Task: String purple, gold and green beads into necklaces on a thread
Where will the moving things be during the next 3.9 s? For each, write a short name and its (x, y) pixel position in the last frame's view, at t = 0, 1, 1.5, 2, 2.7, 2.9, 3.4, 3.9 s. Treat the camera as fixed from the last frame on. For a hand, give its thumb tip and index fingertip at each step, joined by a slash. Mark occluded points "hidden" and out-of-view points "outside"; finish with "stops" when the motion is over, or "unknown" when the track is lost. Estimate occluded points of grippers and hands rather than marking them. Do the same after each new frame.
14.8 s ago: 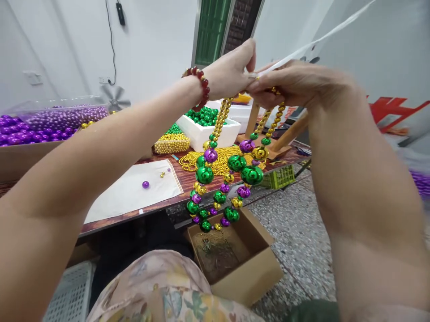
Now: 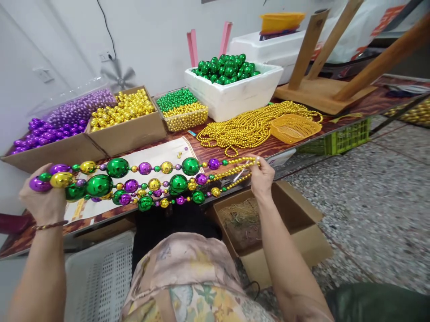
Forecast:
purple, gold and green bead necklace: (151, 168) (188, 162) (193, 140) (150, 151) (129, 174) (130, 175) (144, 155) (148, 141)
purple, gold and green bead necklace: (165, 195) (193, 188) (209, 158) (171, 175) (163, 194) (167, 194) (173, 185) (181, 158)
white plastic tie strip: (239, 179) (271, 103) (246, 45) hidden hidden outside (217, 103) hidden
right hand: (249, 161)/(246, 156) (280, 71)/(281, 75) outside unknown

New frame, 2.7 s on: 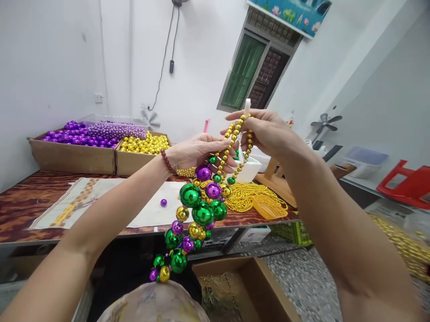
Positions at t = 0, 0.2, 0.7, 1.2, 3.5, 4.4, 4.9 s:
purple, gold and green bead necklace: (193, 192) (192, 193) (198, 185) (205, 179) (235, 155) (231, 174) (225, 190)
purple, gold and green bead necklace: (214, 210) (215, 211) (212, 209) (223, 195) (250, 190) (242, 211) (231, 228)
white plastic tie strip: (245, 121) (246, 120) (244, 176) hidden hidden hidden (253, 242)
left hand: (233, 142)/(243, 150) (232, 150)/(235, 161) (233, 138)/(232, 144) (250, 128)/(250, 135) (206, 259)/(213, 228) (167, 234)/(169, 220) (147, 228)/(148, 220)
right hand: (230, 118)/(227, 120) (232, 120)/(228, 124) (233, 160)/(230, 156) (237, 141)/(233, 140) unknown

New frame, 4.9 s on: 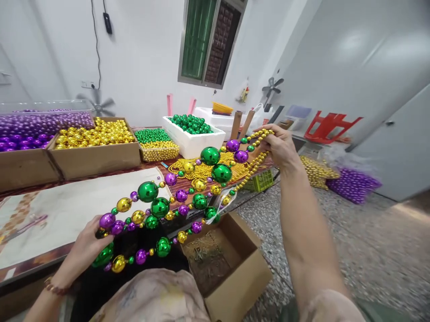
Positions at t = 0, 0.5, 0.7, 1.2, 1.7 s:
purple, gold and green bead necklace: (188, 168) (183, 181) stops
purple, gold and green bead necklace: (198, 204) (190, 212) stops
white plastic tie strip: (220, 208) (211, 218) (215, 212) (225, 193) (226, 192)
left hand: (112, 232)/(113, 223) (103, 228)/(105, 218) (102, 230)/(104, 219) (105, 228)/(104, 219) (99, 226)/(101, 216)
right hand: (256, 134)/(257, 134) (245, 168)/(241, 163) (241, 174)/(237, 169) stops

